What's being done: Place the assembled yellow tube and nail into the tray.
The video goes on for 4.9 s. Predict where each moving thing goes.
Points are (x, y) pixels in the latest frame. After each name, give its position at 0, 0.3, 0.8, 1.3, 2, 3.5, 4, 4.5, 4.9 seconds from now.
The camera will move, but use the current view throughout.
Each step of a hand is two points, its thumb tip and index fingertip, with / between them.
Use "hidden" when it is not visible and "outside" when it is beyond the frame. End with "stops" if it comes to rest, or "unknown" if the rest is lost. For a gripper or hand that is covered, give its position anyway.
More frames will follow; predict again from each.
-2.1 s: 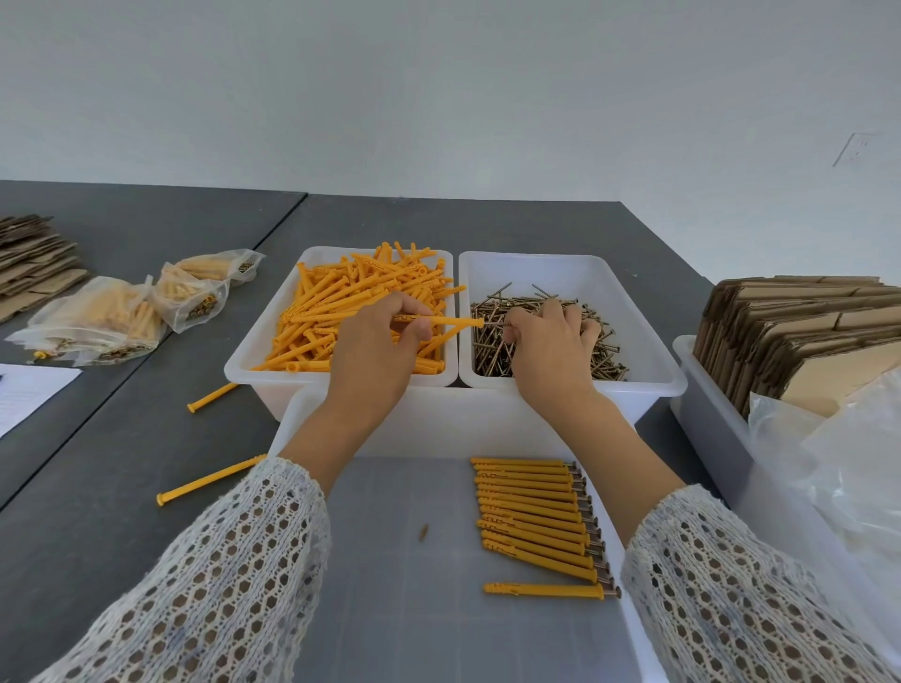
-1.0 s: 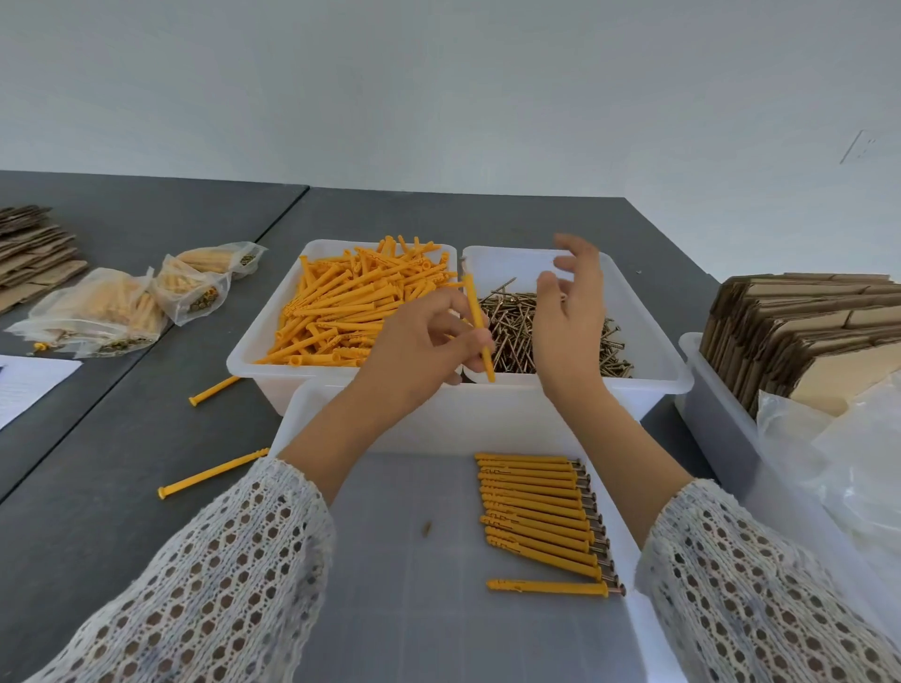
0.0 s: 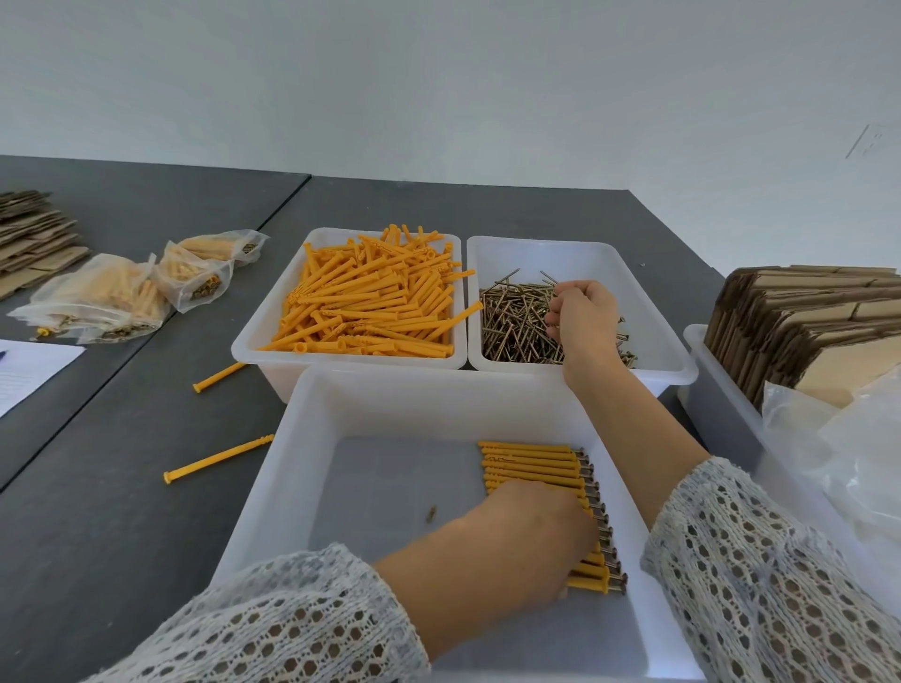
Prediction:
yellow plastic tube: (453, 321) (453, 321) (453, 321) (453, 321) (473, 282) (463, 332) (537, 523) (573, 596) (568, 595)
metal nail: hidden hidden hidden hidden (565, 290) (509, 310) (563, 439) (634, 607) (628, 604)
left hand: (409, 534)/(409, 515) (574, 568)/(559, 545) (546, 377)/(526, 397) (461, 345)/(459, 327) (481, 316)/(485, 286) (475, 326)/(480, 311) (576, 516)/(570, 508) (607, 596)/(602, 581) (624, 607)/(602, 578)
right hand: (569, 299)/(555, 286) (565, 300)/(552, 288) (545, 342)/(551, 359) (546, 356)/(547, 365) (571, 311)/(557, 289) (532, 280)/(514, 302) (585, 290)/(565, 298) (576, 300)/(556, 302) (574, 296)/(550, 303)

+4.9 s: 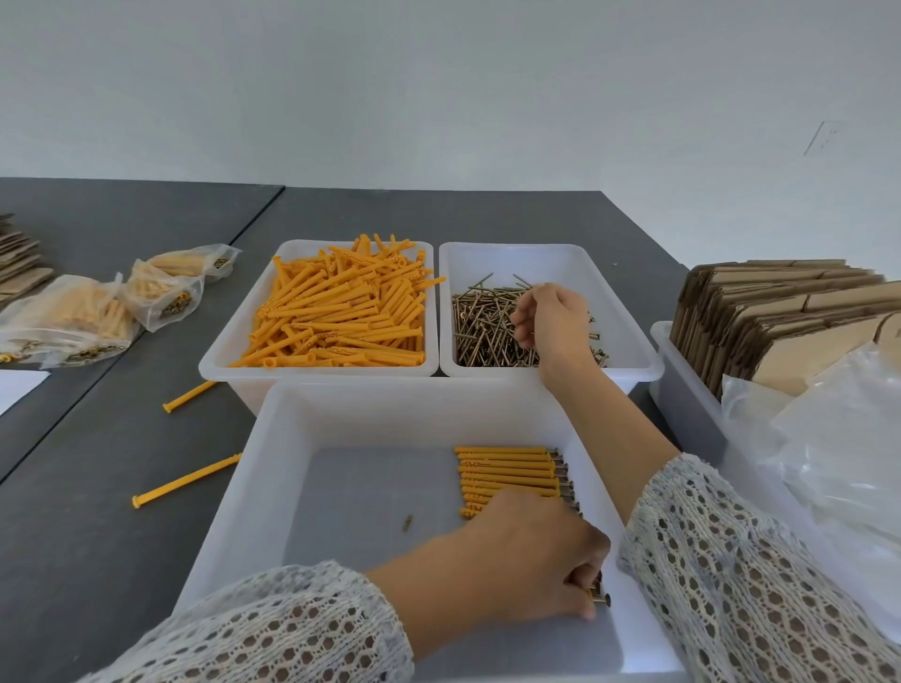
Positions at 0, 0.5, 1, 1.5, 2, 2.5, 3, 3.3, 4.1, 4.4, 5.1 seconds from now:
yellow plastic tube: hidden hidden hidden hidden (376, 323) (378, 312) (377, 314) (384, 321) (503, 481) (523, 614) (543, 597)
metal nail: hidden hidden hidden hidden (493, 290) (449, 302) (446, 302) (441, 312) (549, 437) (599, 607) (606, 620)
left hand: (599, 603)/(576, 576) (492, 360)/(479, 383) (398, 345)/(391, 345) (390, 344)/(399, 349) (383, 317)/(399, 318) (381, 308)/(400, 292) (375, 308)/(394, 293) (389, 315)/(408, 301) (527, 473)/(511, 479) (550, 617)/(542, 594) (568, 594)/(544, 575)
right hand: (543, 298)/(519, 307) (489, 337)/(494, 344) (485, 340)/(504, 316) (478, 358)/(480, 368) (494, 303)/(490, 309) (472, 299)/(459, 302) (478, 297)/(467, 299) (462, 309)/(454, 314) (556, 304)/(540, 294) (547, 307)/(530, 296) (540, 311)/(520, 300)

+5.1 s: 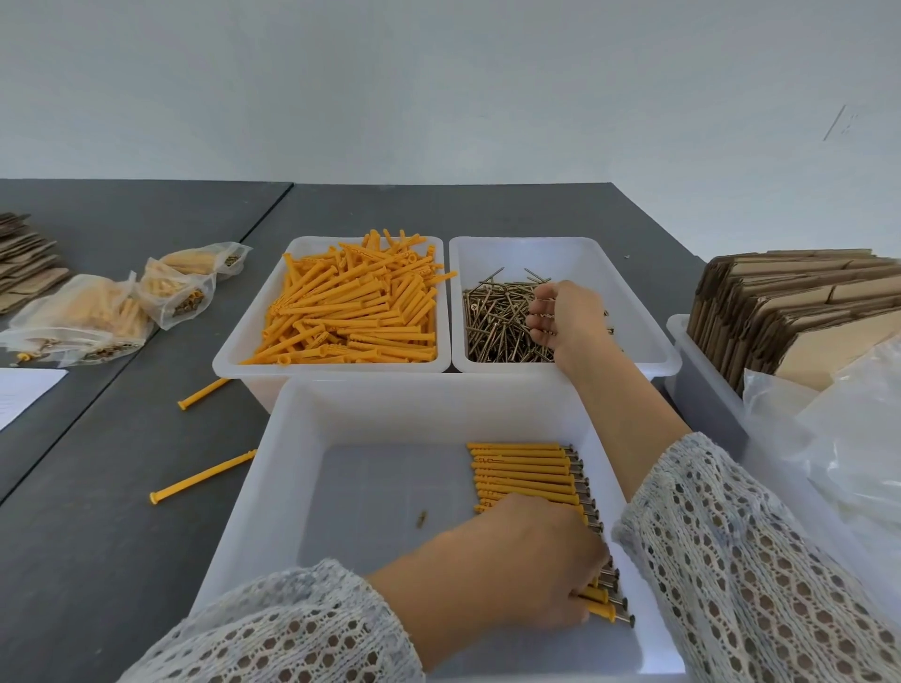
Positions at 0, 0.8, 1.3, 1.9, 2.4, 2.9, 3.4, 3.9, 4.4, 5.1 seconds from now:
yellow plastic tube: hidden hidden hidden (407, 332) (417, 331) (417, 329) (474, 338) (572, 593) (564, 606) (555, 606)
metal nail: hidden hidden hidden (512, 285) (486, 288) (485, 293) (517, 306) (639, 622) (629, 631) (630, 633)
left hand: (585, 592)/(561, 573) (428, 346)/(406, 329) (406, 343)/(414, 348) (423, 322)/(424, 330) (431, 322)/(437, 316) (430, 321)/(435, 319) (487, 338)/(488, 331) (591, 594)/(585, 584) (586, 604)/(567, 587) (451, 334)/(451, 340)
right hand: (553, 305)/(533, 294) (502, 342)/(515, 353) (511, 340)/(519, 354) (534, 281)/(514, 286) (533, 250)/(508, 272) (524, 258)/(500, 279) (578, 260)/(529, 272) (576, 290)/(548, 284) (559, 300)/(536, 290) (510, 336)/(523, 342)

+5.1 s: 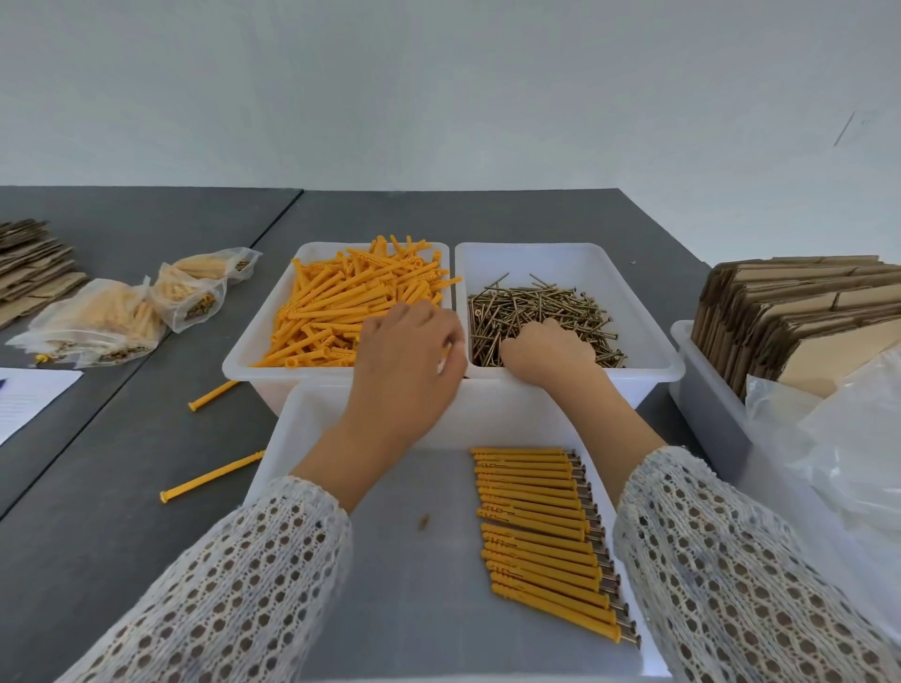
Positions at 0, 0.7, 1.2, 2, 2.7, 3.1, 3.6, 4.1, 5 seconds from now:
yellow plastic tube: (416, 355) (417, 354) (427, 357) (450, 320) (476, 350) (481, 351) (482, 353) (476, 345) (576, 628)
metal nail: hidden hidden (502, 328) (585, 279) (533, 313) (546, 327) (550, 334) (512, 328) (646, 645)
left hand: (455, 339)/(455, 345) (412, 343)/(417, 347) (436, 347)/(437, 358) (441, 322)/(465, 297) (464, 349)/(507, 320) (468, 355)/(514, 323) (475, 350)/(516, 326) (475, 344)/(503, 328) (586, 626)/(577, 604)
right hand: (514, 342)/(527, 347) (520, 339)/(528, 359) (500, 322)/(518, 340) (592, 262)/(566, 282) (563, 272)/(532, 288) (620, 276)/(585, 287) (635, 281)/(598, 296) (530, 269)/(495, 302) (546, 303)/(535, 298)

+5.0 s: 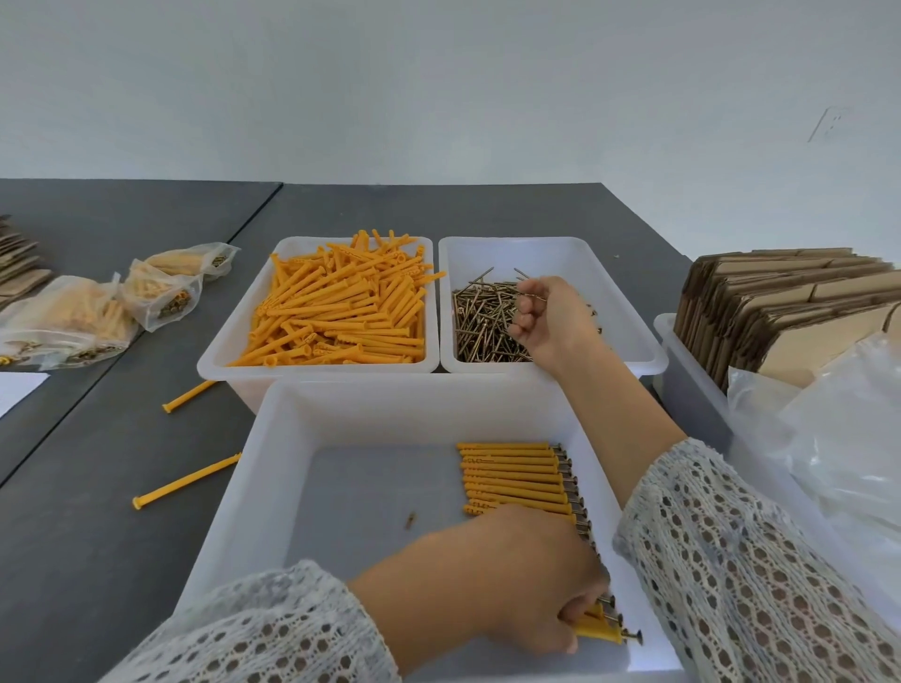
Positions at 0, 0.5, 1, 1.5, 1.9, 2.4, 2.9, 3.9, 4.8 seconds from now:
yellow plastic tube: (563, 622) (554, 624) (544, 629) stops
yellow plastic tube: hidden hidden hidden hidden hidden (387, 338) (394, 321) (406, 318) (426, 313)
metal nail: (632, 637) (621, 651) (620, 659) stops
metal nail: hidden hidden hidden hidden hidden (486, 314) (471, 286) stops
left hand: (573, 621)/(564, 599) (580, 609)/(556, 593) (526, 412)/(524, 430) (410, 344)/(397, 322) (416, 341)/(402, 318) (390, 340)/(398, 326) (402, 317)/(406, 305) (423, 299)/(408, 332) (441, 299)/(447, 321)
right hand: (530, 297)/(519, 292) (525, 303)/(506, 303) (506, 338)/(518, 357) (505, 338)/(516, 358) (490, 339)/(491, 351) (493, 315)/(484, 329) (486, 282)/(472, 283) (529, 251)/(501, 262) (529, 257)/(488, 269)

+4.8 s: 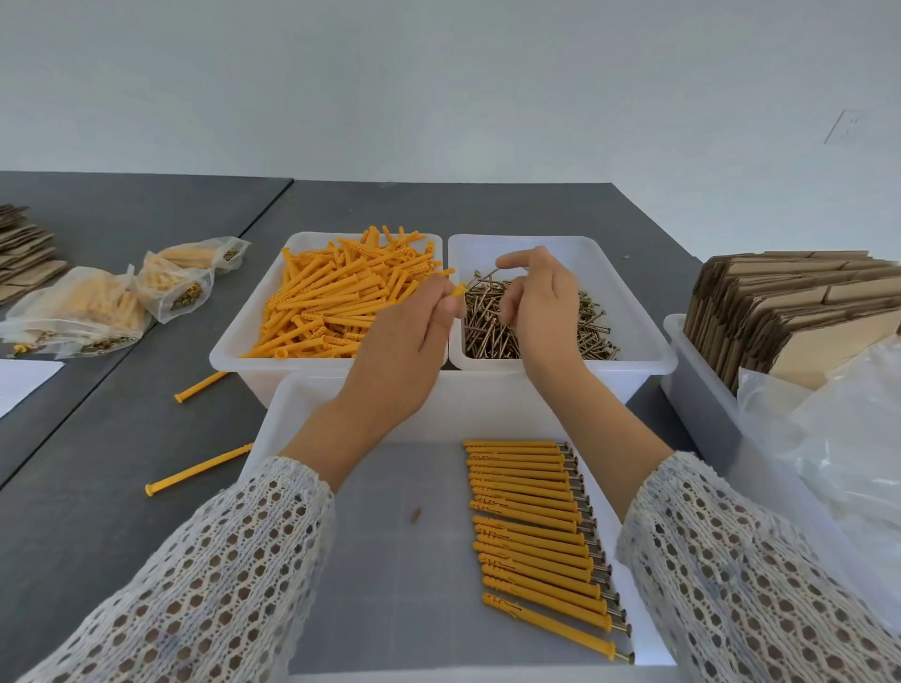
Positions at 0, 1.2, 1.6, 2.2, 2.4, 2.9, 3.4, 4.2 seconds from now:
yellow plastic tube: (436, 308) (554, 580) hidden hidden hidden hidden (544, 662) (544, 662)
metal nail: (481, 277) (616, 583) hidden hidden hidden hidden (624, 660) (624, 660)
left hand: (452, 294)/(457, 317) (573, 550)/(539, 533) unknown
right hand: (540, 255)/(499, 265) (552, 288)/(523, 292) unknown

